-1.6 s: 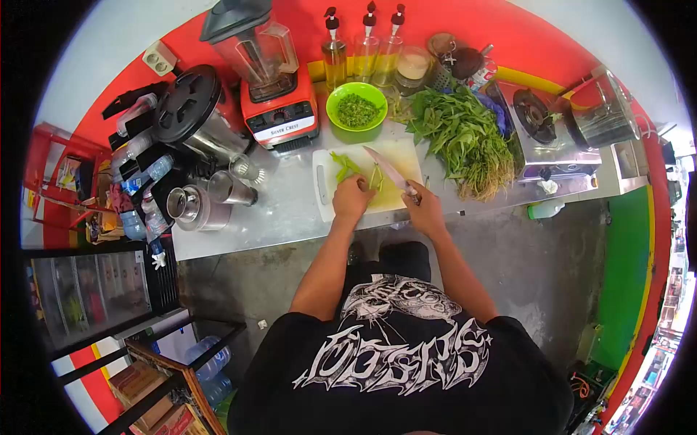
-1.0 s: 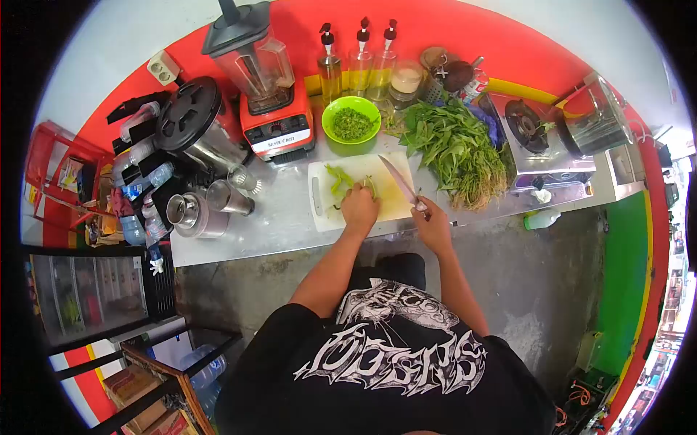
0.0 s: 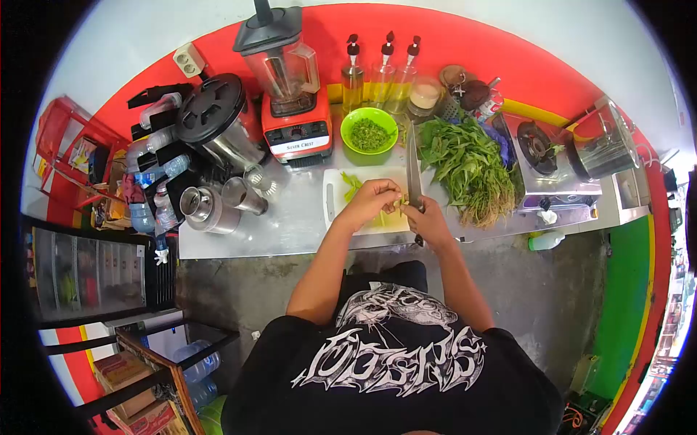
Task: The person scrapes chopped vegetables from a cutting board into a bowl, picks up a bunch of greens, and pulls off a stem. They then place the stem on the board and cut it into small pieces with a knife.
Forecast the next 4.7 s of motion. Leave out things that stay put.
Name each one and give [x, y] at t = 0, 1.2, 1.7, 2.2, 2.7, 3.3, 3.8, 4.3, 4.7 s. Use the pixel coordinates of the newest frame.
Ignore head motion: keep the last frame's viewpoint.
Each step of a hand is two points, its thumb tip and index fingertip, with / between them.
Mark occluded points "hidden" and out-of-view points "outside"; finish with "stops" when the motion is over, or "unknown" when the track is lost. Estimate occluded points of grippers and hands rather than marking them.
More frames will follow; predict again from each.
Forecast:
kitchen knife: [414, 176] [419, 176] [409, 185] [390, 201] [392, 194] [386, 205] [380, 201] [389, 195] [398, 194]
green vegetable stem: [400, 202] [404, 192] [394, 190] [398, 185] [398, 185] [393, 189] [382, 187] [392, 180] [402, 179]
left hand: [398, 192]/[401, 195] [406, 197]/[405, 197] [394, 195]/[393, 188] [393, 175]/[399, 181] [392, 175]/[398, 179] [388, 184]/[395, 187] [376, 184]/[383, 186] [386, 177]/[393, 180] [394, 176]/[403, 179]
right hand: [402, 204]/[401, 201] [411, 192]/[411, 205] [413, 199]/[407, 206] [407, 215]/[408, 199] [412, 211]/[413, 194] [405, 221]/[406, 204] [398, 219]/[401, 202] [408, 211]/[409, 195] [415, 211]/[416, 195]

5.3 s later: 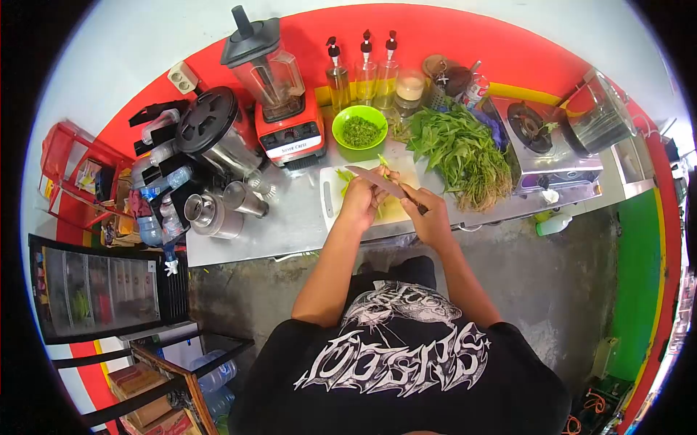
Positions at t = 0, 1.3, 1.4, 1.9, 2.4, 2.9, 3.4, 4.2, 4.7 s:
left hand: [378, 165]/[386, 169] [378, 159]/[386, 164] [377, 158]/[388, 164] [375, 161]/[385, 162] [378, 164]/[386, 164] [377, 160]/[387, 164] [377, 160]/[387, 161] [368, 157]/[373, 154] [370, 158]/[378, 155]
right hand: [403, 199]/[403, 184] [402, 195]/[404, 177] [401, 194]/[403, 177] [401, 193]/[401, 174] [403, 200]/[402, 179] [402, 197]/[402, 176] [401, 191]/[402, 171] [396, 189]/[396, 169] [396, 187]/[396, 169]

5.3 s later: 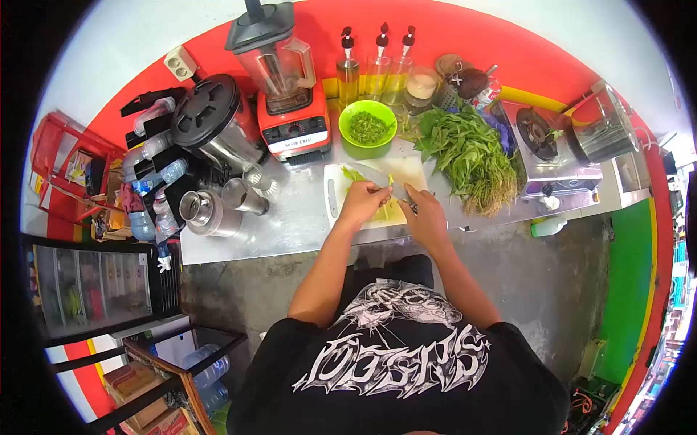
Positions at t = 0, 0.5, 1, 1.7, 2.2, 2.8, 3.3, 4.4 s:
kitchen knife: [386, 184] [374, 200] [393, 197] [415, 200] [410, 200] [398, 201] [401, 201] [397, 196]
green vegetable stem: [390, 186] [370, 199] [381, 203] [381, 203] [381, 206] [386, 208] [389, 205] [392, 208]
left hand: [391, 184]/[388, 194] [368, 202]/[370, 207] [357, 207]/[355, 207] [378, 199]/[377, 196] [378, 208]/[380, 198] [378, 204]/[380, 194] [385, 209]/[388, 199] [389, 205]/[388, 201]
right hand: [403, 200]/[409, 183] [385, 210]/[390, 195] [406, 214]/[410, 206] [428, 222]/[429, 216] [416, 224]/[424, 224] [407, 225]/[414, 220] [409, 225]/[416, 222] [402, 226]/[407, 223]

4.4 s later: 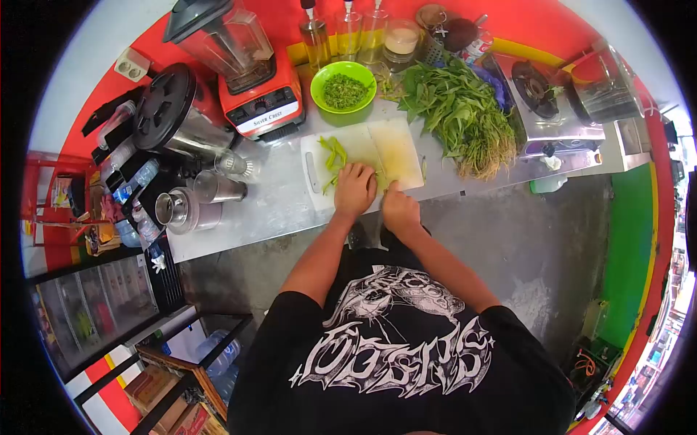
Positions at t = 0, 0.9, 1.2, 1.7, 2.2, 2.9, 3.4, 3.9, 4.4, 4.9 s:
right hand: [390, 196]/[395, 192] [381, 182]/[390, 179] [381, 186]/[389, 181] [379, 186]/[385, 179] [383, 196]/[389, 187] [380, 198]/[386, 186] [380, 202]/[385, 191] [393, 194]/[397, 188] [398, 180]/[402, 178] [390, 183]/[397, 182]

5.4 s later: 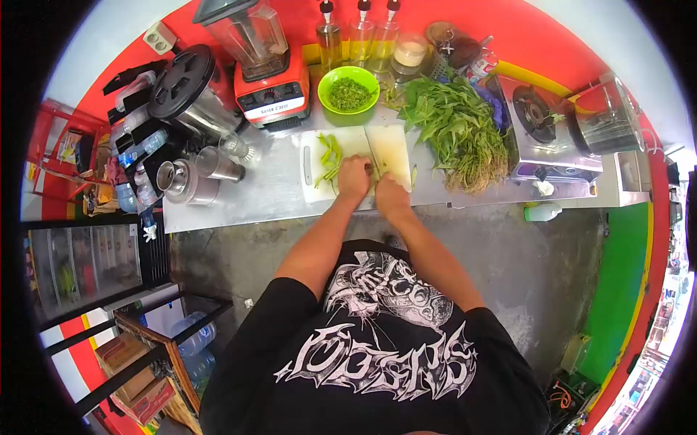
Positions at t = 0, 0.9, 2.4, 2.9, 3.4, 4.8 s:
kitchen knife: [375, 160] [369, 157] [366, 162] [362, 158] [360, 159] [354, 159]
green vegetable stem: [371, 169] [367, 172] [362, 174] [356, 176] stops
left hand: [367, 166]/[369, 165] [361, 164]/[368, 163] [357, 171]/[356, 168] [351, 172]/[354, 168] stops
right hand: [382, 183]/[388, 182] [374, 184]/[380, 178] [371, 190]/[377, 187] [369, 187]/[376, 180] [368, 191]/[374, 183] [366, 192]/[371, 180]

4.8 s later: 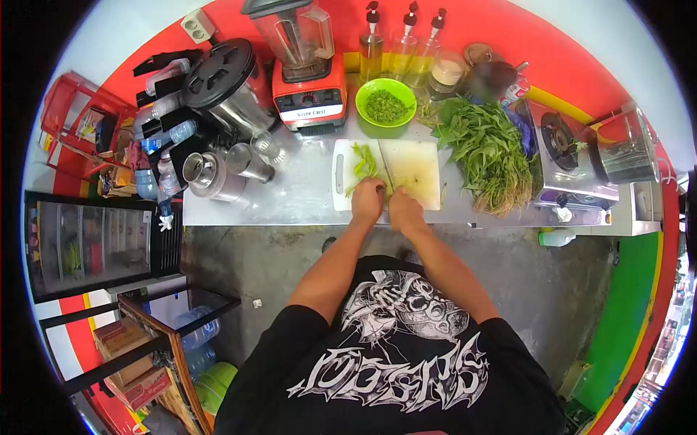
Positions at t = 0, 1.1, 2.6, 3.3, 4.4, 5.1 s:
kitchen knife: [387, 172] [385, 176] [421, 177] [412, 177] stops
left hand: [380, 187]/[383, 183] [381, 188]/[383, 186] [386, 187]/[385, 185] [405, 184]/[403, 183] [402, 184]/[403, 183] [356, 193]/[357, 185]
right hand: [396, 206]/[401, 194] [393, 205]/[400, 199] [418, 201]/[426, 201] [413, 202]/[421, 201] [411, 206]/[415, 202] [407, 205]/[415, 203]

